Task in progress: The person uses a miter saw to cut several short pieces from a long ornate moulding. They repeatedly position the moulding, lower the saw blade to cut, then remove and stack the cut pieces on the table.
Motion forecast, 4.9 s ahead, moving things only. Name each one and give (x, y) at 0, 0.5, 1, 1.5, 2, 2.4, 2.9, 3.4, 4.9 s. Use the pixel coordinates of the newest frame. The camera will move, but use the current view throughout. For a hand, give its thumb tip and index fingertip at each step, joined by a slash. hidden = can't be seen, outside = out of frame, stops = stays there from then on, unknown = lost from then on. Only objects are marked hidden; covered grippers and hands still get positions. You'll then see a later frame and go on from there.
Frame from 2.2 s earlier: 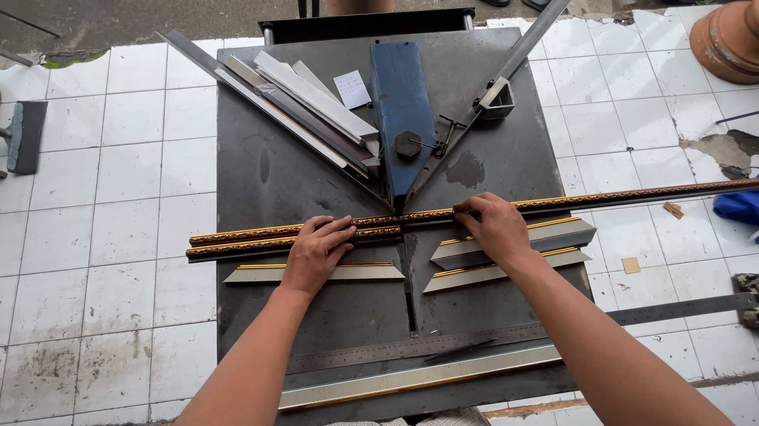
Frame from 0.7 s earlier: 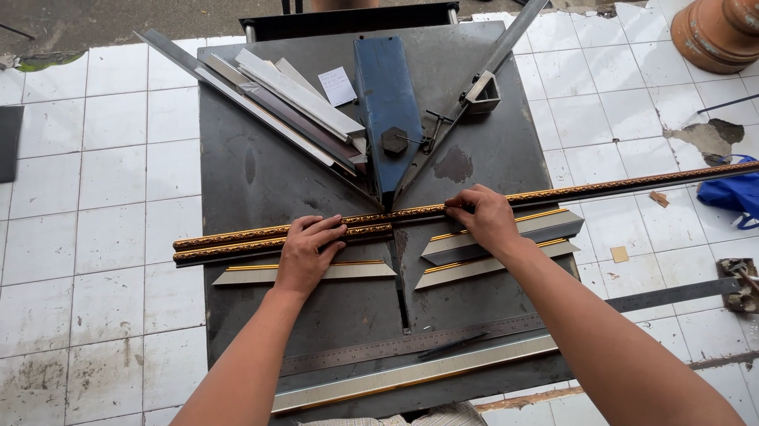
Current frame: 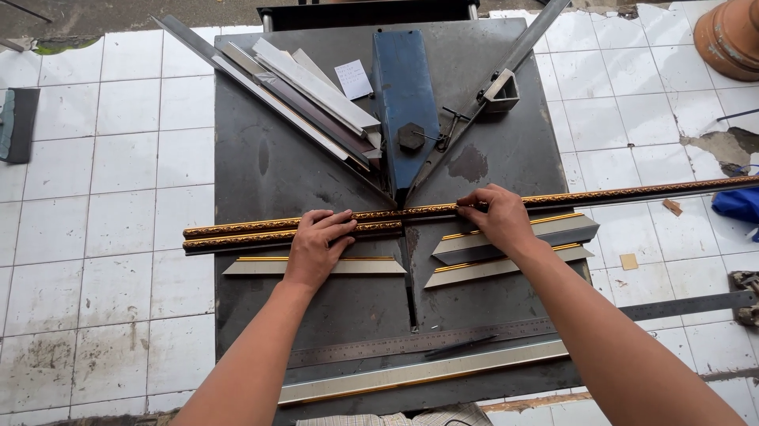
long ornate gold and black moulding: (498, 206) (498, 203) (499, 172) (526, 193) (578, 193) (588, 194) (568, 200) (570, 202) (518, 208)
short ornate gold moulding piece: (292, 239) (292, 237) (290, 204) (293, 229) (293, 235) (295, 251) stops
short ornate gold moulding piece: hidden hidden (290, 191) (293, 216) (293, 221) (294, 237) stops
left hand: (353, 240)/(356, 223) (352, 237)/(356, 221) (348, 206)/(352, 190) (352, 231)/(355, 215) (353, 237)/(356, 220) (356, 250)/(358, 235) stops
right hand: (461, 210)/(460, 202) (460, 208)/(460, 199) (454, 178)/(454, 170) (460, 202)/(459, 193) (461, 207)/(460, 197) (461, 206)/(460, 198) (425, 213)/(427, 205) (465, 214)/(458, 205) (506, 211)/(505, 200)

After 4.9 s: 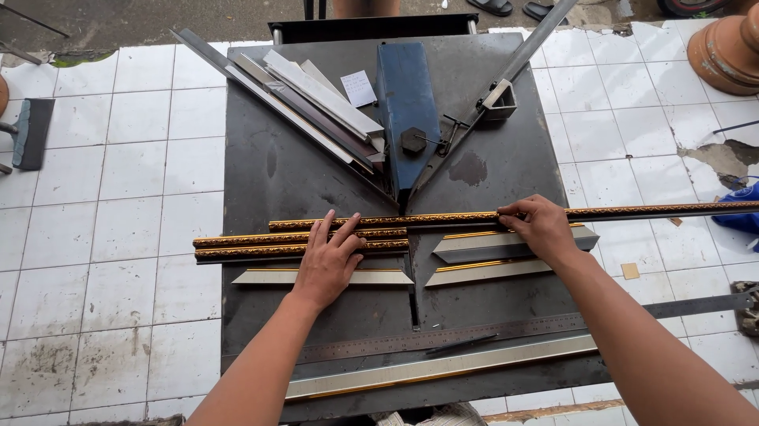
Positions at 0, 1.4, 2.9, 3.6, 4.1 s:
long ornate gold and black moulding: (516, 217) (482, 215) (476, 211) (474, 211) (495, 182)
short ornate gold moulding piece: (301, 251) (296, 250) (294, 246) (294, 246) (292, 219)
short ornate gold moulding piece: (301, 238) (296, 239) (294, 233) (294, 234) (293, 207)
left hand: (362, 256)/(361, 244) (358, 254)/(359, 243) (354, 250)/(354, 238) (354, 250)/(354, 238) (350, 223)/(350, 212)
right hand: (504, 219)/(504, 209) (437, 220)/(437, 213) (452, 221)/(450, 208) (450, 221)/(449, 208) (445, 196)/(445, 183)

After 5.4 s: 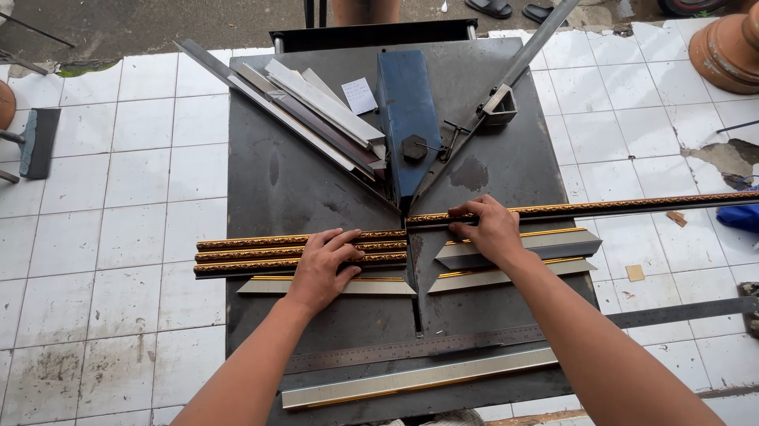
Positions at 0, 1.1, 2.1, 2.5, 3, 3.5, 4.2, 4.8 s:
long ornate gold and black moulding: (581, 209) (570, 212) (523, 220) (515, 219) (482, 217) (479, 217) (489, 217) (486, 217)
left hand: (359, 270)/(358, 259) (361, 276)/(376, 229) (361, 274)/(377, 235) (362, 273)/(378, 235) (362, 273)/(375, 234) stops
right hand: (451, 227)/(452, 214) (440, 218)/(433, 212) (437, 226)/(434, 217) (495, 221)/(492, 212) (438, 224)/(435, 215) (476, 219)/(471, 211) (469, 221)/(463, 213) (467, 221)/(465, 213)

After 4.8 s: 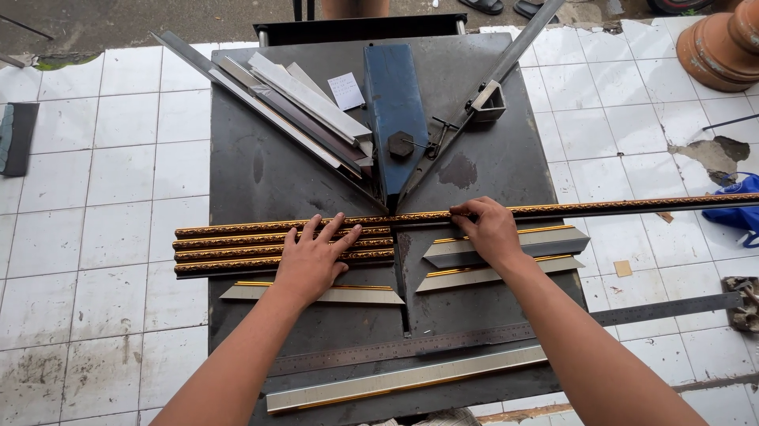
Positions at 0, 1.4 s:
long ornate gold and black moulding: (474, 215) (574, 208)

